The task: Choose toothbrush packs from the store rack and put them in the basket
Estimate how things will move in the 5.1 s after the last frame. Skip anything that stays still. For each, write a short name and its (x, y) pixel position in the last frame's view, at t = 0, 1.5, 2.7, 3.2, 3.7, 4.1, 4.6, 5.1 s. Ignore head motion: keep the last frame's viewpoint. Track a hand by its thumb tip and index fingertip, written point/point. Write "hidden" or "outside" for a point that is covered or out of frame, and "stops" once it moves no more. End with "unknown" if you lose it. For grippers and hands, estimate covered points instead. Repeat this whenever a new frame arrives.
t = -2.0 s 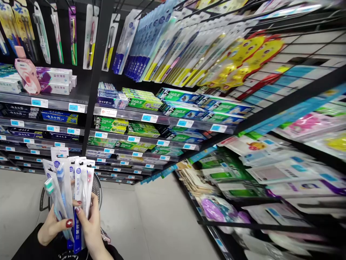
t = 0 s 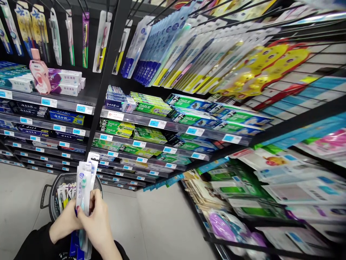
bunch of white and blue toothbrush packs: (83, 206) (89, 207) (90, 209) (90, 208) (92, 209) (86, 206) (84, 201) (84, 202)
right hand: (83, 207)/(87, 202) (99, 206)/(97, 198) (122, 191)/(114, 186) (120, 193)/(120, 199) (94, 213)/(100, 196) (87, 206)/(96, 189) (82, 216)/(94, 192) (93, 209)/(97, 192)

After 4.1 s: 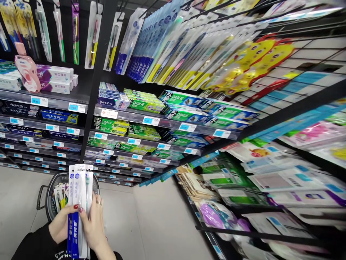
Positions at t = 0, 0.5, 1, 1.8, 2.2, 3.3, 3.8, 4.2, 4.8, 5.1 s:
left hand: (80, 206)/(84, 198) (81, 202)/(82, 193) (80, 204)/(80, 190) (74, 217)/(85, 197) (78, 216)/(85, 194) (85, 206)/(85, 191) (81, 206)/(84, 195) (79, 211)/(80, 191) (79, 209)/(80, 189) (80, 213)/(83, 191)
right hand: (81, 208)/(90, 190) (76, 218)/(88, 192) (86, 211)/(91, 193) (99, 197)/(95, 196) (93, 195)/(87, 197) (91, 209)/(90, 193) (109, 192)/(101, 179) (116, 185)/(106, 181) (93, 202)/(91, 192) (92, 205)/(88, 196)

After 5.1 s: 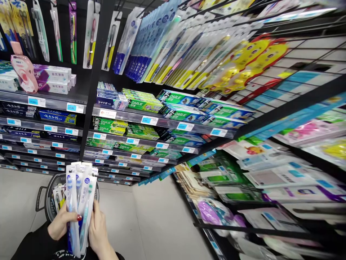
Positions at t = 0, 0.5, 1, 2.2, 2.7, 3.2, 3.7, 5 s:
left hand: (80, 215)/(82, 192) (83, 214)/(86, 195) (81, 211)/(85, 199) (85, 210)/(87, 198) (88, 215)/(87, 197) (81, 208)/(83, 202) (86, 218)/(90, 206) (86, 220)/(93, 215)
right hand: (91, 206)/(87, 197) (93, 206)/(89, 203) (109, 189)/(99, 189) (87, 205)/(87, 201) (81, 201)/(84, 194) (99, 187)/(94, 182) (95, 193)/(88, 188) (89, 208)/(90, 205)

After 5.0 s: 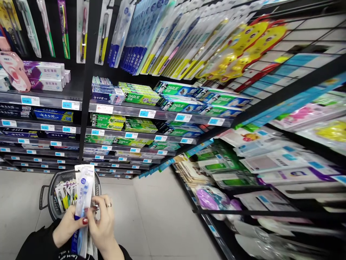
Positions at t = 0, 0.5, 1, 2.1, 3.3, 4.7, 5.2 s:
bunch of white and blue toothbrush packs: (84, 209) (81, 206) (84, 208) (80, 207) (77, 203) (79, 207) (77, 206)
left hand: (88, 217)/(94, 211) (90, 212)/(91, 209) (87, 208)/(79, 185) (86, 206)/(87, 194) (79, 193)/(81, 183) (81, 198)/(83, 190) (80, 197)/(82, 186)
right hand: (90, 205)/(91, 202) (111, 190)/(109, 190) unknown

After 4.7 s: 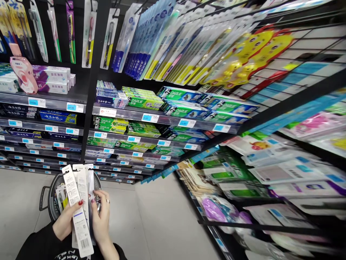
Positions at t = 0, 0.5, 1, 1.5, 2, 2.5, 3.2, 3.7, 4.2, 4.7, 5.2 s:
bunch of white and blue toothbrush packs: (80, 208) (78, 207) (79, 209) (82, 209) (83, 210) (78, 204) (82, 205) (86, 203) (88, 201) (90, 202) (85, 204)
left hand: (82, 199)/(85, 192) (81, 198)/(83, 188) (82, 203)/(86, 197) (82, 203)/(85, 197) (83, 204)/(89, 197) (82, 198)/(85, 191) (82, 195)/(85, 190) (83, 195)/(86, 193) (85, 195)/(88, 190) (88, 195)/(91, 187) (83, 191)/(89, 185)
right hand: (94, 200)/(92, 195) (103, 200)/(101, 202) (120, 190)/(119, 188) (97, 201)/(101, 188) (101, 204)/(98, 192) (80, 219)/(85, 214) (115, 190)/(115, 191) (101, 198)/(102, 187) (101, 201)/(102, 190) (101, 201)/(101, 191) (102, 197)/(97, 195)

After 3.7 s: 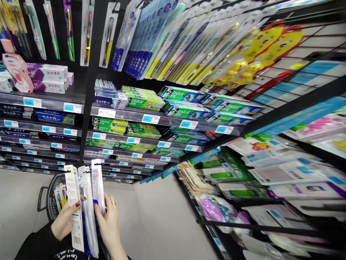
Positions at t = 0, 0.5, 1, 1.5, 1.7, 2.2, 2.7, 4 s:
left hand: (80, 200)/(82, 198) (81, 200)/(85, 194) (84, 200)/(88, 192) (80, 195)/(86, 189) (78, 196)/(85, 189) (77, 201)/(83, 194) (79, 204)/(85, 194) (82, 198)/(82, 184)
right hand: (98, 202)/(99, 191) (99, 206)/(99, 193) (99, 206)/(99, 195) (100, 203)/(94, 200) (120, 196)/(117, 195) (100, 202)/(105, 190) (100, 208)/(101, 195) (96, 206)/(97, 209)

